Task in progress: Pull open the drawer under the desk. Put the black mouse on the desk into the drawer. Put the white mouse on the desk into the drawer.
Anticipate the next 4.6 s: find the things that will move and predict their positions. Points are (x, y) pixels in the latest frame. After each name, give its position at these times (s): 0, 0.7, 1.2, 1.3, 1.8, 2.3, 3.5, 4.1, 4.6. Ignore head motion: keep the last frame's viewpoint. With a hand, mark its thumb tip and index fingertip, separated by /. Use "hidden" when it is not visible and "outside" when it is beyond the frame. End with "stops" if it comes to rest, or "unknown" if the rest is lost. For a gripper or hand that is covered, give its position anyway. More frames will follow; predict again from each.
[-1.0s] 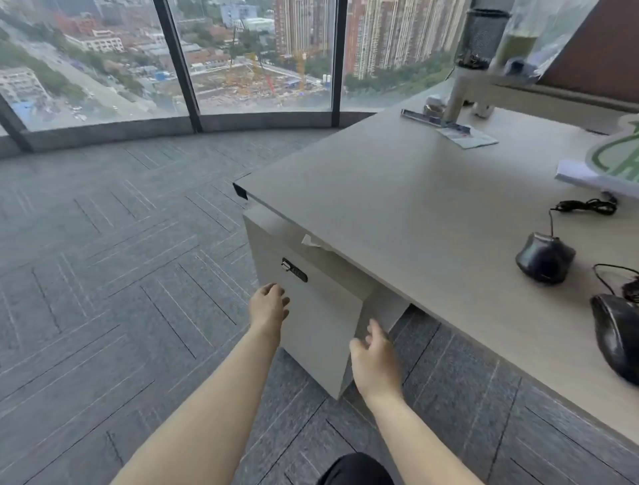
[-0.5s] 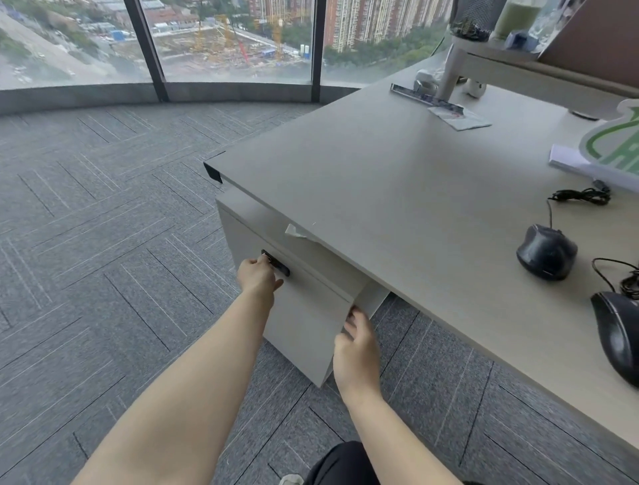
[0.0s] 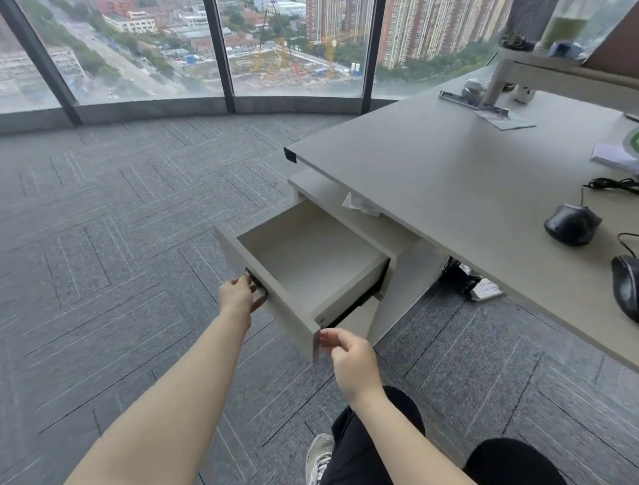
beige cabinet drawer: (300, 270) (284, 279) stops
small black wired mouse: (572, 224) (572, 224) (582, 224) (585, 222) (569, 154) (336, 127) (275, 278) stops
large black wired mouse: (627, 286) (627, 286) (635, 279) (628, 280) outside (426, 205) (335, 274) stops
left hand: (248, 277)/(254, 279) (226, 263)/(230, 251) (597, 231)/(581, 206) (611, 235)/(591, 205) (583, 170)/(572, 137) (347, 143)/(333, 112) (340, 198)/(343, 192) outside outside
right hand: (336, 353)/(314, 337) (402, 324)/(383, 298) (613, 277)/outside (617, 282)/outside outside (413, 223)/(437, 171) (395, 218)/(395, 199) outside outside

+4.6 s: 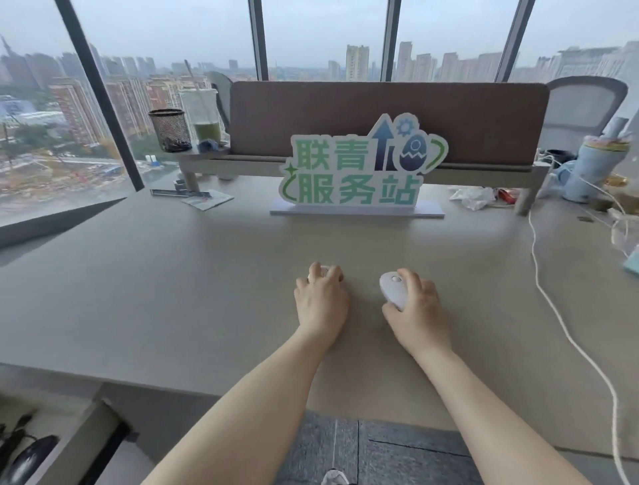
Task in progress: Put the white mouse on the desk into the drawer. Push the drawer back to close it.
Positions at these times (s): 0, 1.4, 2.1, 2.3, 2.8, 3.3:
beige cabinet drawer: (50, 445) (50, 445) outside outside (31, 424) (51, 395)
pinkish-white wireless mouse: (324, 275) outside hidden hidden hidden hidden
white wireless mouse: (396, 290) outside hidden hidden hidden hidden
left hand: (335, 292)/(339, 279) outside outside outside outside/(3, 428) (23, 416)/(32, 403)
right hand: (393, 308)/(397, 278) outside outside outside (62, 455)/(125, 411) (93, 414)/(136, 380)

